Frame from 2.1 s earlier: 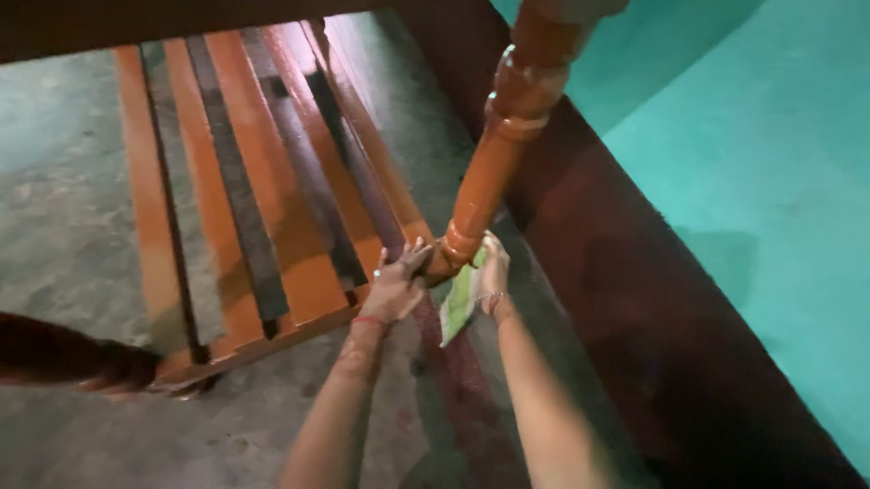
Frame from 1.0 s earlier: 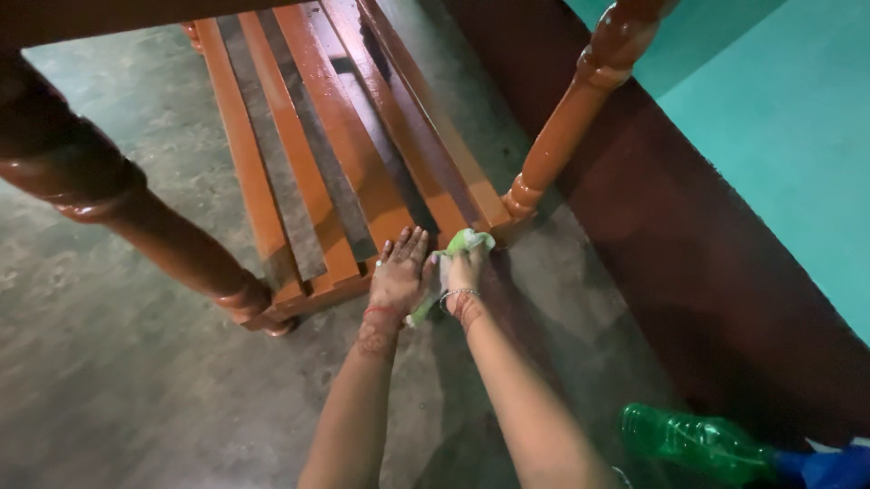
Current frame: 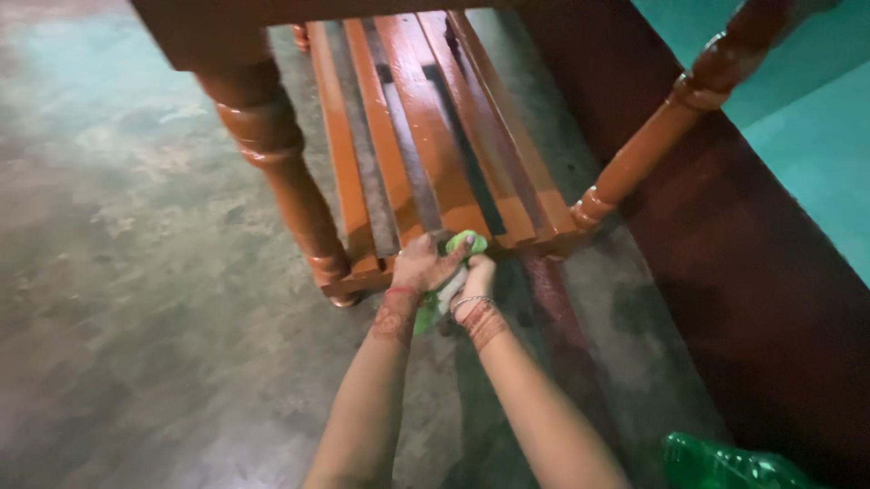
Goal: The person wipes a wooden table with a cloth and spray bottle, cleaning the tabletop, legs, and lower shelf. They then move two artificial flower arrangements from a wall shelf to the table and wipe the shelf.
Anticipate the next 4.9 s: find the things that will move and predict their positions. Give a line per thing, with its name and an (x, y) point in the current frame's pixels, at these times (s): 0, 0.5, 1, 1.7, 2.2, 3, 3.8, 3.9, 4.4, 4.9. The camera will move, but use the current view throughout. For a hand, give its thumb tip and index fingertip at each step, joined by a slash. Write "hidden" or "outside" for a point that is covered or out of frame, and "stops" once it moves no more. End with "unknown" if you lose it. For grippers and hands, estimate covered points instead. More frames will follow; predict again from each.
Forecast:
green and white cloth: (454, 269) (340, 151) (222, 1) (262, 115) (285, 182) (310, 186) (345, 227) (343, 231) (366, 234) (377, 160)
left hand: (470, 243)/(455, 234) (373, 180)/(312, 106) (287, 37)/outside (318, 123)/(179, 77) (322, 189)/(210, 138) (347, 198)/(268, 156) (345, 244)/(308, 216) (348, 248)/(308, 222) (367, 270)/(363, 241) (351, 233)/(344, 201)
right hand: (469, 253)/(450, 244) (428, 113)/(352, 119) (362, 35)/(279, 44) (353, 45)/(298, 67) (365, 60)/(310, 56) (388, 234)/(381, 223) (366, 238)/(368, 225) (363, 244)/(365, 219) (386, 265)/(401, 222) (384, 170)/(400, 143)

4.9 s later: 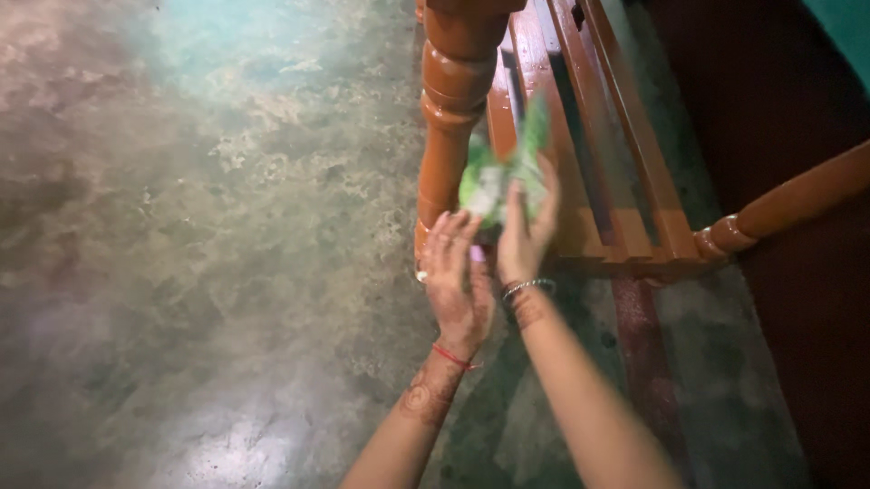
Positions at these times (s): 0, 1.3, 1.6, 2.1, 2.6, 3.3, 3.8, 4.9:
green and white cloth: (500, 177) (514, 260) (543, 260) (586, 235) (544, 251) (599, 249) (634, 259) (716, 344)
left hand: (477, 251)/(474, 219) (473, 308)/(483, 265) (480, 313)/(495, 268) (485, 310)/(499, 270) (502, 285)/(503, 255) (519, 291)/(508, 263) (522, 298)/(502, 264) (505, 336)/(492, 292)
right hand: (508, 188)/(526, 161) (501, 304)/(488, 288) (535, 295)/(524, 282) (585, 279)/(588, 240) (536, 272)/(527, 247) (581, 276)/(578, 246) (620, 285)/(611, 249) (713, 386)/(693, 350)

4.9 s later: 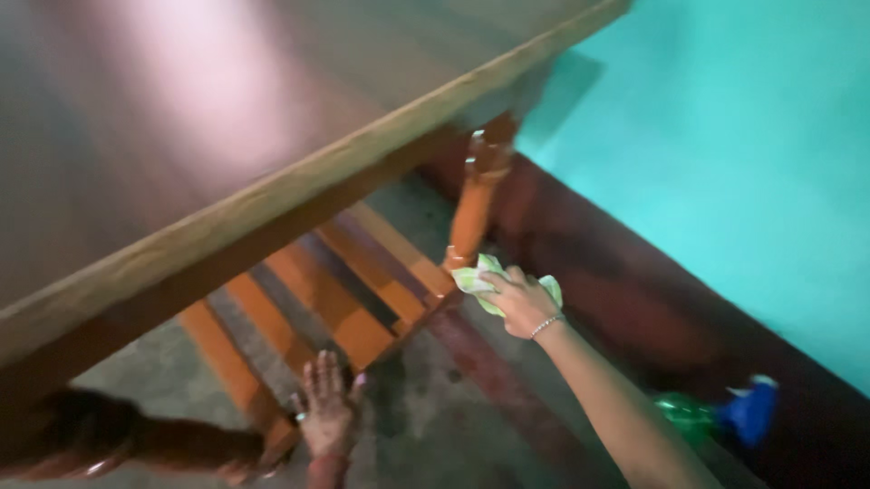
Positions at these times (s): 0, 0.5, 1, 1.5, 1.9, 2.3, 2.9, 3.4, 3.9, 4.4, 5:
green and white cloth: (492, 283) (727, 281) (827, 348) (807, 352) outside outside hidden hidden hidden hidden hidden
green spray bottle with blue nozzle: (704, 416) (704, 416) (704, 416) (728, 400) outside outside hidden hidden hidden hidden hidden
left hand: (362, 383)/(329, 356) (361, 422)/(322, 395) (647, 434)/(624, 361) (688, 398)/(689, 351) (794, 365)/(789, 299) outside outside unknown
right hand: (508, 313)/(482, 296) (691, 310)/(663, 277) (764, 369)/(748, 331) (755, 379)/(746, 340) (856, 340)/(845, 285) outside unknown

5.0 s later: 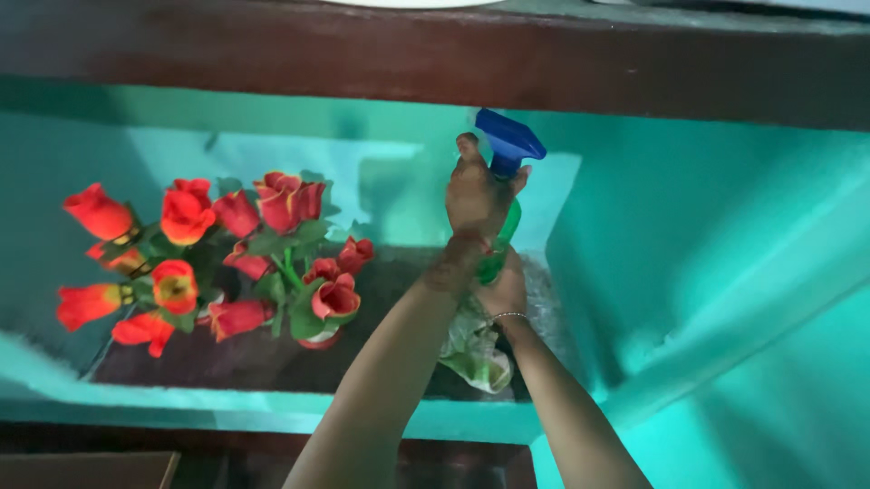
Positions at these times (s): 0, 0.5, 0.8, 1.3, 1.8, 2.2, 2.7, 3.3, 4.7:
green and white cloth: (474, 350) (474, 350) (474, 350) (474, 350) (474, 350) (474, 350) (439, 344) (408, 356) (414, 358)
green spray bottle with blue nozzle: (499, 217) (548, 202) (528, 203) (545, 206) stops
left hand: (529, 169)/(479, 141) (528, 245)/(504, 197) (525, 246)/(505, 212) (526, 253)/(508, 225) (519, 266)/(509, 232) (495, 289)/(473, 265) (418, 311)/(409, 310) (360, 332)/(316, 309) (417, 333)/(391, 300)
right hand: (470, 268)/(490, 243) (510, 262)/(560, 227) (509, 263)/(564, 220) (518, 262)/(561, 236) (513, 271)/(554, 251) (503, 295)/(510, 286) (440, 319)/(456, 286) (455, 312)/(438, 309) (435, 304)/(412, 295)

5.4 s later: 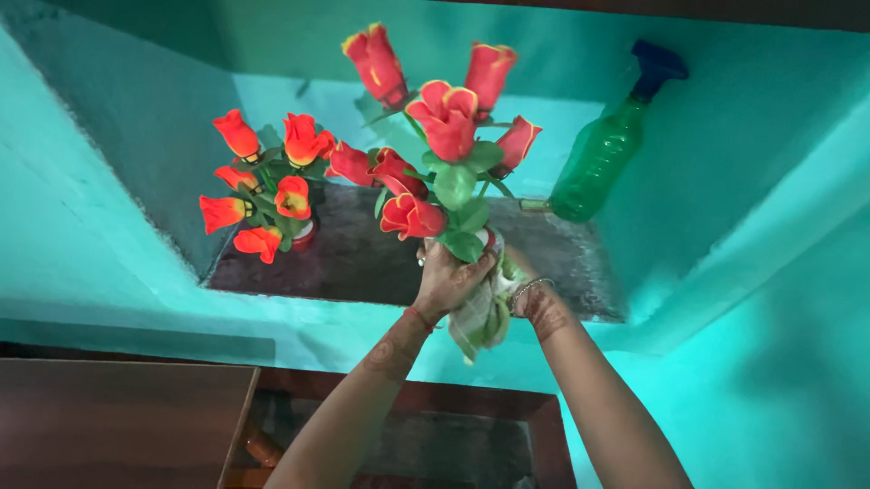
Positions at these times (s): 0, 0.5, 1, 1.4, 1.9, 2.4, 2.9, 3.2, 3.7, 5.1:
green and white cloth: (484, 304) (472, 304) (491, 273) (484, 257) (486, 286) (486, 286) (486, 286) (486, 286) (486, 286) hidden
red artificial roses in small pot: (438, 156) (416, 182) (394, 200) (382, 215) (287, 246) outside outside outside outside hidden
left hand: (489, 259)/(481, 233) (462, 274)/(455, 254) (455, 289)/(441, 277) (423, 296)/(404, 266) (369, 316)/(343, 290) (192, 397)/(150, 367) outside outside outside outside
right hand: (483, 242)/(464, 246) (461, 243)/(486, 263) (461, 266)/(498, 221) (456, 284)/(450, 253) (384, 327)/(373, 296) (156, 440)/(172, 366) outside outside outside outside

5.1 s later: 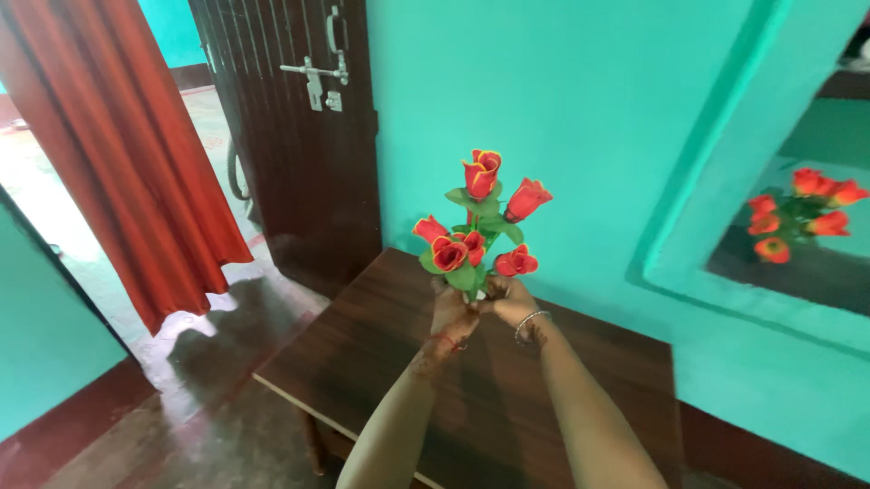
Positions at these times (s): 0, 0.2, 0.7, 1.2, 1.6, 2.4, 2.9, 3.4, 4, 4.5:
red artificial roses in small pot: (476, 228) (455, 225) (431, 222) (433, 216) (422, 220) (401, 239) (399, 258) (395, 270) (390, 269) (393, 255)
left hand: (474, 302)/(477, 280) (451, 299)/(452, 276) (416, 284)/(423, 266) (416, 266)/(420, 249) (396, 241)/(401, 234) (379, 264)/(381, 247) (383, 280)/(383, 270) (379, 294)/(379, 283) (375, 293)/(377, 279) (372, 283)/(374, 269)
right hand: (472, 309)/(469, 286) (445, 302)/(444, 280) (415, 293)/(417, 269) (418, 272)/(428, 249) (406, 269)/(415, 254) (385, 284)/(395, 273) (383, 296)/(392, 286) (378, 304)/(388, 296) (381, 304)/(395, 297) (388, 295)/(406, 283)

